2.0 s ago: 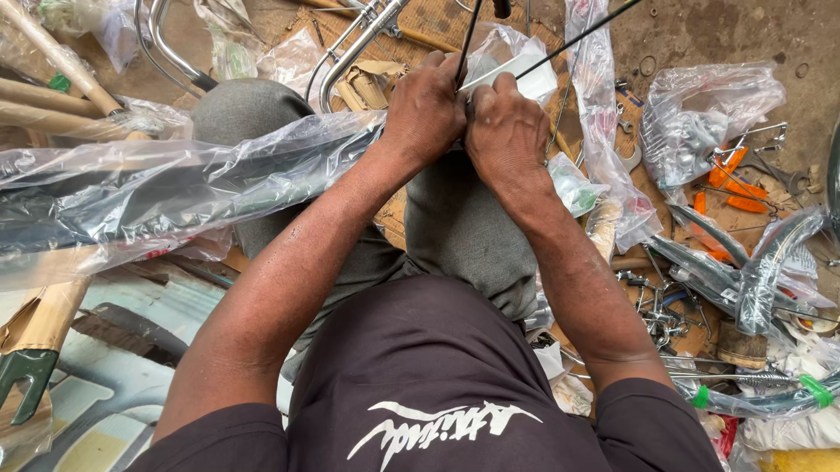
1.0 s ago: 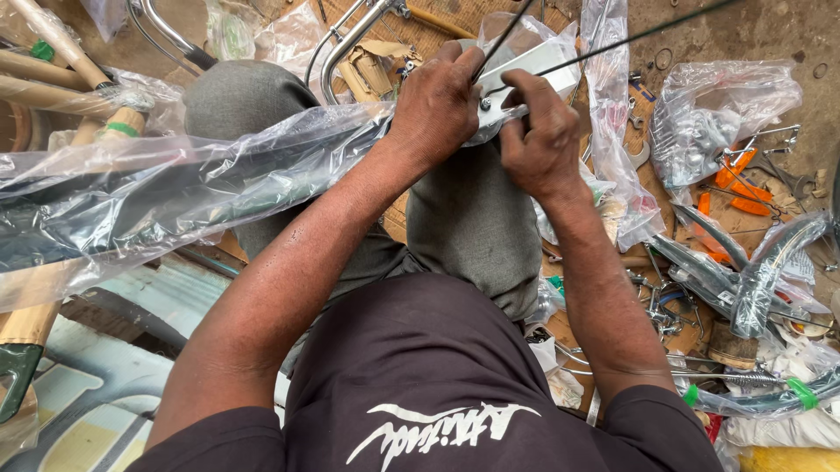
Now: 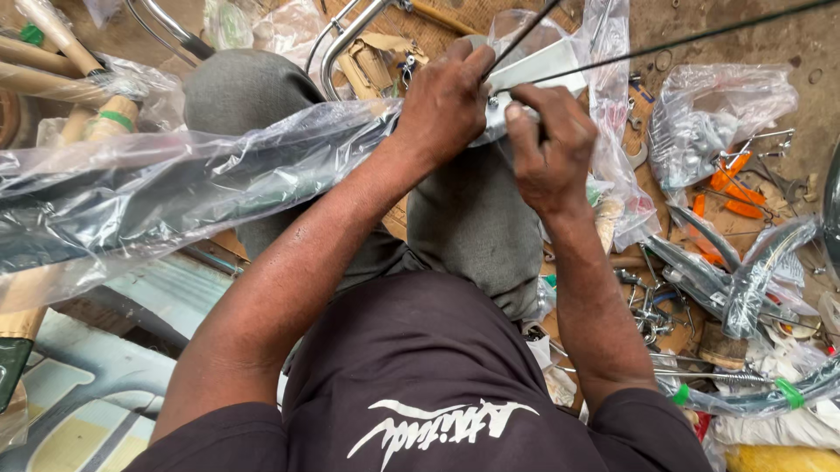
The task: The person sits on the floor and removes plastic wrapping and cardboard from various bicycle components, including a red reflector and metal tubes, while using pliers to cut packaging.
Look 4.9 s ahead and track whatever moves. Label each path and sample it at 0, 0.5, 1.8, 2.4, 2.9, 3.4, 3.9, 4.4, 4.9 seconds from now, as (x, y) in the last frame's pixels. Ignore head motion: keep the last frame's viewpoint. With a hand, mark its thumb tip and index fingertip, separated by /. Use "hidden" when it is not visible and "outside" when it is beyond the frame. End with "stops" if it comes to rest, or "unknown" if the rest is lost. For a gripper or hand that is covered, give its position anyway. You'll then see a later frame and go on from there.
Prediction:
plastic-wrapped bicycle mudguard: (230, 177) (231, 178) (204, 169) (213, 186) (211, 185) (230, 183) stops
dark wire mudguard stay: (564, 73) (573, 60) (573, 41) (558, 40) (560, 37) (537, 105) (584, 177) (581, 191) (585, 196)
left hand: (488, 82)/(484, 66) (483, 78)/(480, 62) (466, 97)/(465, 66) (464, 94)/(457, 67) (469, 97)/(461, 79) (478, 107)/(471, 98) (518, 108)/(493, 106) (525, 106)/(487, 123) (526, 105)/(483, 126)
right hand: (522, 113)/(520, 88) (495, 92)/(501, 85) (501, 99)/(510, 99) (501, 95)/(511, 93) (503, 96)/(511, 96) (581, 79)/(574, 66) (572, 167)/(565, 153) (555, 165)/(556, 154) (546, 161)/(554, 152)

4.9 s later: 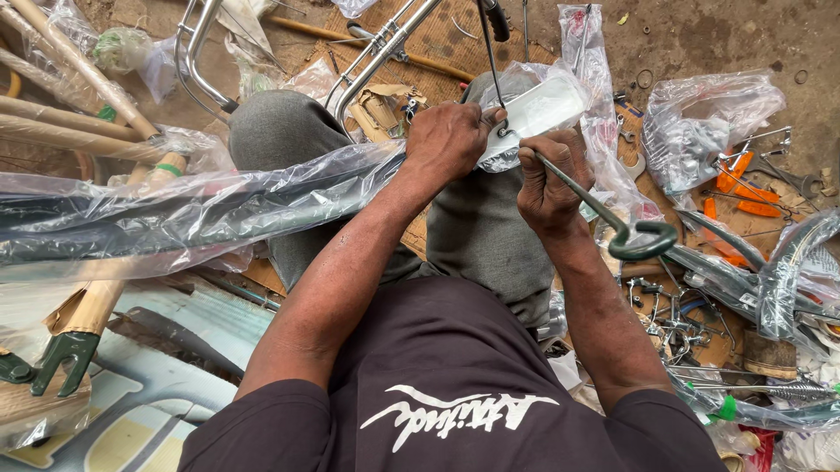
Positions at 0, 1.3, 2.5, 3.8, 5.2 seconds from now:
plastic-wrapped bicycle mudguard: (256, 206) (726, 111) (605, 187) (530, 185) (521, 174)
dark wire mudguard stay: (558, 174) hidden (448, 121) (441, 84) (429, 155)
red-handled pliers: hidden (544, 195) (544, 195) (529, 92) (498, 161)
left hand: (503, 115)/(470, 140) (736, 52)/(700, 64) (411, 47)/(405, 18) (365, 78)/(351, 60) (371, 71)/(381, 60)
right hand: (519, 149)/(525, 142) (598, 160)/(655, 104) (445, 158)/(446, 126) (547, 144)/(543, 135) (465, 236)/(463, 201)

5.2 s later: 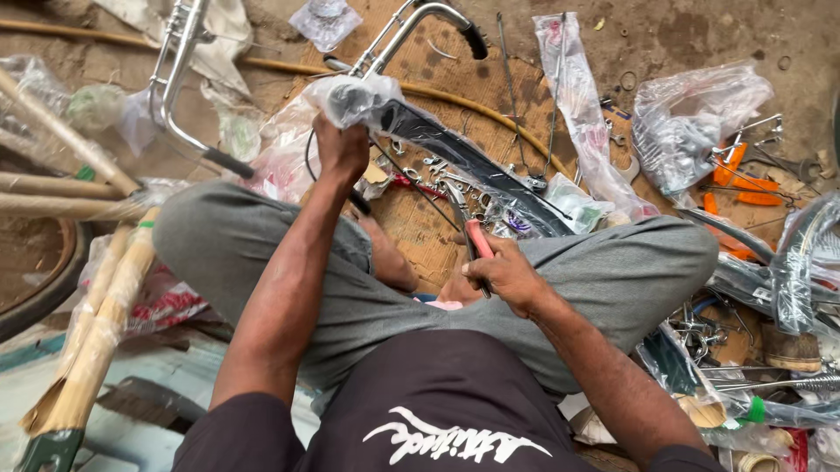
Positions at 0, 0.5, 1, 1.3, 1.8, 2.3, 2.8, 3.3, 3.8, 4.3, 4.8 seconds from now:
plastic-wrapped bicycle mudguard: (512, 199) (510, 192) (524, 200) (537, 211) (552, 222) (546, 216) (551, 223) (534, 238) (538, 217) (534, 211) (502, 179)
dark wire mudguard stay: (420, 190) (441, 211) (457, 209) (475, 203) (520, 160) (521, 162) (480, 227) (478, 232) (478, 220) (476, 230) (476, 237)
red-handled pliers: (472, 233) (441, 166) (426, 109) (443, 110) (453, 113) (457, 95) (473, 119) (463, 122) (458, 112) (463, 118) (477, 153)
left hand: (354, 118)/(362, 106) (374, 109)/(372, 103) (404, 77)/(397, 69) (401, 96)/(394, 79) (400, 107)/(397, 94) (409, 97)/(410, 81) (428, 104)/(434, 87) (427, 110)/(432, 97) (427, 103)/(433, 89) (428, 105)/(432, 90) (429, 110)/(436, 91)
right hand: (463, 268)/(458, 232) (437, 201)/(443, 187) (436, 157)/(444, 120) (450, 163)/(452, 112) (464, 163)/(455, 120) (454, 164)/(458, 120) (475, 187)/(476, 142) (478, 186)/(474, 151) (464, 188)/(467, 140) (462, 188)/(467, 148) (479, 210)/(478, 181)

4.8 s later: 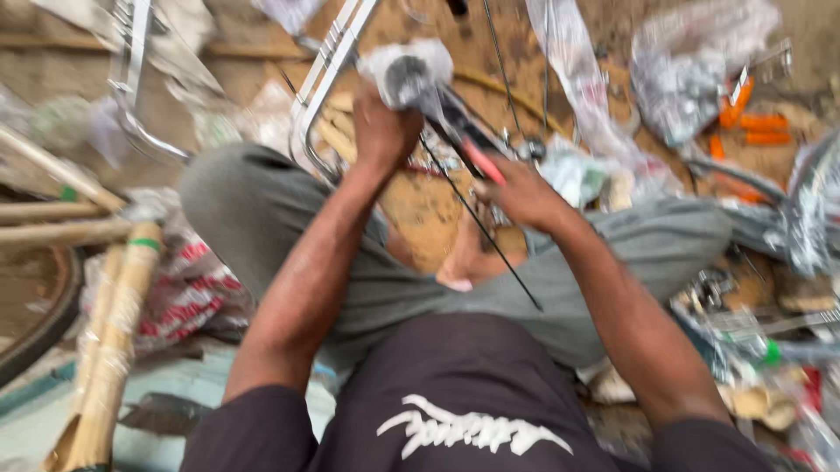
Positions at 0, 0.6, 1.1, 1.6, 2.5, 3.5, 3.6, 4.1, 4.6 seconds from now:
plastic-wrapped bicycle mudguard: (499, 155) (525, 190) (561, 204) (543, 191) (518, 184) (532, 176) (531, 175) (533, 179) (527, 181)
dark wire mudguard stay: (478, 220) (502, 213) (521, 162) (486, 223) (461, 225) (537, 161) (531, 158) (522, 161) (522, 172)
red-handled pliers: (472, 153) (549, 168) (451, 172) (442, 233) (411, 171) (440, 163) (428, 158) (422, 151) (424, 165)
left hand: (411, 90)/(416, 68) (401, 73)/(394, 99) (381, 102)/(373, 128) (381, 114)/(373, 114) (349, 140)/(343, 140) (359, 134)/(362, 123) (355, 131)/(360, 116) (351, 136)/(357, 118) (356, 148)/(356, 131)
right hand: (478, 189)/(473, 158) (548, 198)/(548, 185) (462, 200)/(458, 159) (431, 262)/(424, 245) (402, 190)/(402, 170) (460, 196)/(454, 153) (442, 190)/(439, 147) (442, 186)/(443, 141) (456, 201)/(443, 162)

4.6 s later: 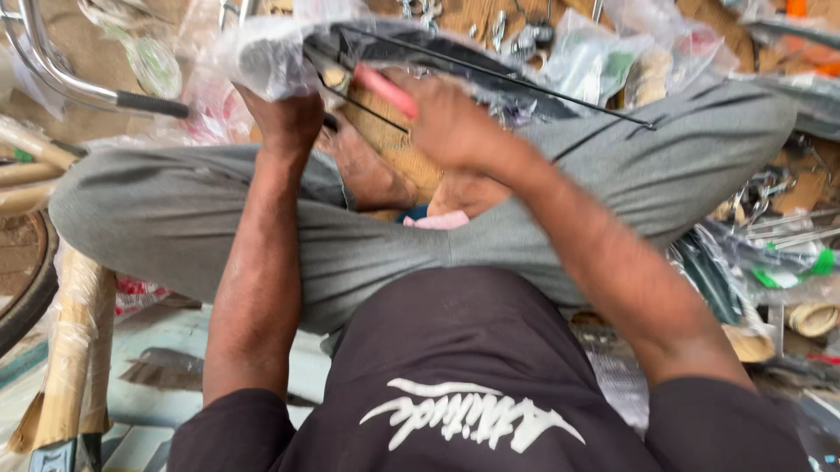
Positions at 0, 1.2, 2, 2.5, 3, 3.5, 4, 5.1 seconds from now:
left hand: (295, 65)/(287, 42) (311, 68)/(303, 45) (307, 68)/(296, 45) (306, 67)/(296, 41) (307, 66)/(296, 43) (314, 68)/(305, 51) stops
right hand: (418, 127)/(399, 75) (407, 142)/(379, 73) (391, 122)/(407, 69) (379, 132)/(399, 68) (376, 134)/(386, 67) (378, 132)/(380, 66) (379, 135)/(377, 72) (381, 121)/(388, 92)

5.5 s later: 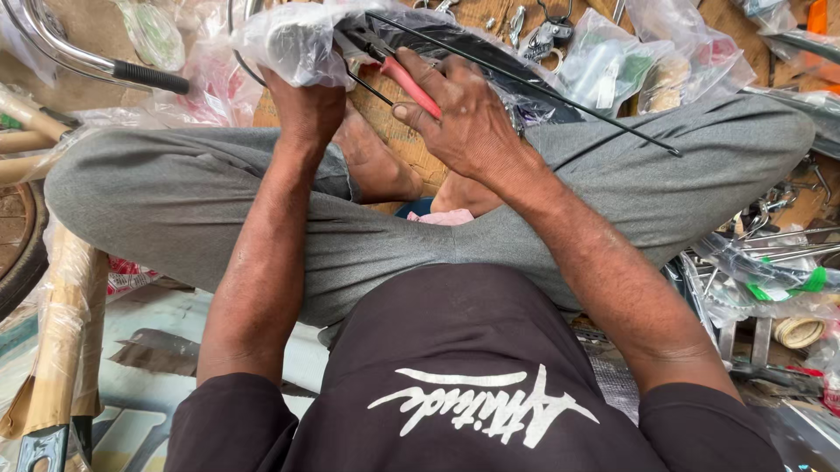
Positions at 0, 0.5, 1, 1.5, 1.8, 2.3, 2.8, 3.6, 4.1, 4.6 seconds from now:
plastic-wrapped bicycle mudguard: (518, 89) (522, 82) (533, 82) (531, 86) (532, 86) (527, 90) (523, 71) (528, 82) stops
right hand: (396, 117)/(403, 48) (397, 108)/(408, 66) (414, 117)/(422, 50) (407, 118)/(418, 47) (404, 124)/(419, 55) (401, 110)/(412, 58) (420, 120)/(416, 102) (412, 121)/(421, 60) (413, 114)/(421, 61) (408, 108)/(406, 54)

